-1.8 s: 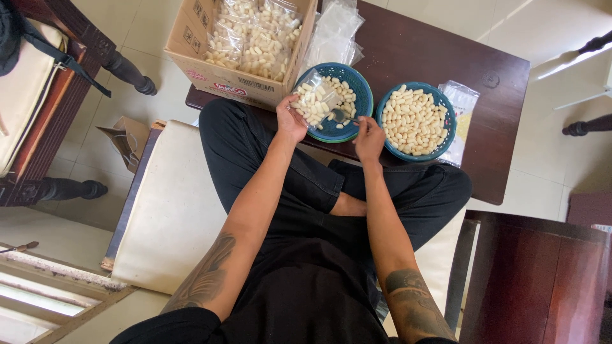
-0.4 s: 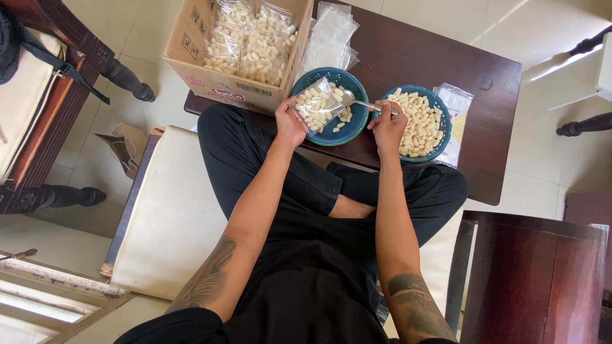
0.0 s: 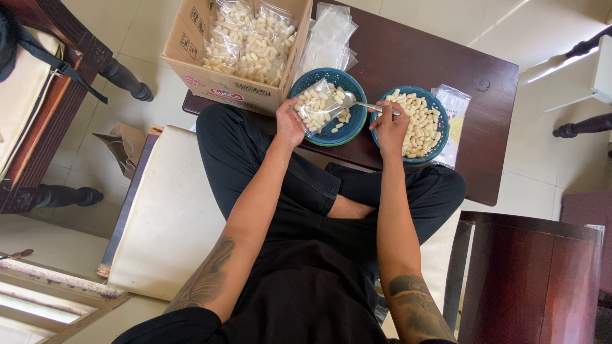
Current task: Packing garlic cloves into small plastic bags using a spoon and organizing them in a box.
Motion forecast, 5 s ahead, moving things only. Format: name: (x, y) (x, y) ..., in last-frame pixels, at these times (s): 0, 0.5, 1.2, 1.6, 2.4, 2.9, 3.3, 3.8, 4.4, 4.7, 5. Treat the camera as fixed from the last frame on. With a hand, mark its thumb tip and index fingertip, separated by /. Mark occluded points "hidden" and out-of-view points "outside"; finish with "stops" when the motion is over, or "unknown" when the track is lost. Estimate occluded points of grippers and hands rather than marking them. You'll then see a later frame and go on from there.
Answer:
metal spoon: (361, 104) (362, 105) (369, 94) (326, 123) (358, 98) (366, 87) (344, 116) (333, 126) (341, 119) (333, 130) (339, 127)
right hand: (388, 100)/(379, 104) (389, 101)/(379, 105) (392, 98)/(381, 99) (339, 117)/(336, 120) (385, 101)/(377, 102) (386, 90)/(380, 90) (357, 116)/(353, 116) (344, 118)/(338, 121) (363, 118)/(355, 119) (343, 126)/(336, 128) (359, 126)/(350, 126)

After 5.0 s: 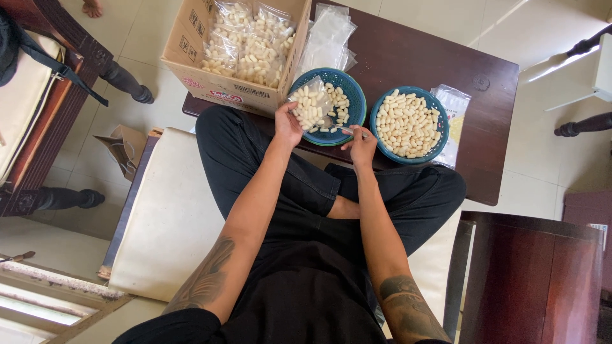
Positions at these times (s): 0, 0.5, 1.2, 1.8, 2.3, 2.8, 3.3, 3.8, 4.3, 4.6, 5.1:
small clear plastic bag of garlic cloves: (310, 105) (312, 105) (313, 103) (328, 121) (328, 134) (326, 127) (322, 123) stops
metal spoon: (338, 127) (362, 109) (363, 110) hidden hidden hidden hidden hidden hidden hidden hidden
left hand: (296, 102)/(300, 100) (298, 100)/(303, 98) (296, 99)/(303, 94) (312, 116)/(322, 108) (334, 148)/(324, 119) (322, 135)/(320, 122) (318, 126)/(319, 117) (320, 129)/(320, 111) (323, 123)/(326, 112) (320, 124)/(322, 118) (318, 124)/(321, 120)
right hand: (358, 126)/(349, 127) (387, 112)/(378, 113) (386, 112)/(376, 113) (326, 127)/(335, 118) (328, 140)/(334, 133) (328, 136)/(334, 127) (329, 132)/(332, 128) (333, 126)/(335, 119) (329, 126)/(329, 119) (329, 127)/(329, 116) (330, 125)/(329, 113)

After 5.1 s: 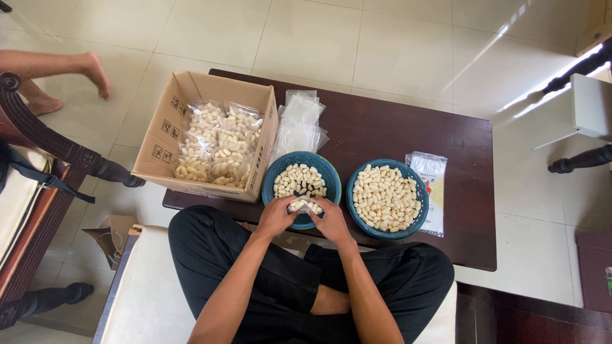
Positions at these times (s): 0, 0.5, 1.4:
small clear plastic bag of garlic cloves: (305, 205) (303, 205) (290, 199)
left hand: (298, 210)/(301, 205) (301, 209)/(302, 201) (288, 206)/(283, 194)

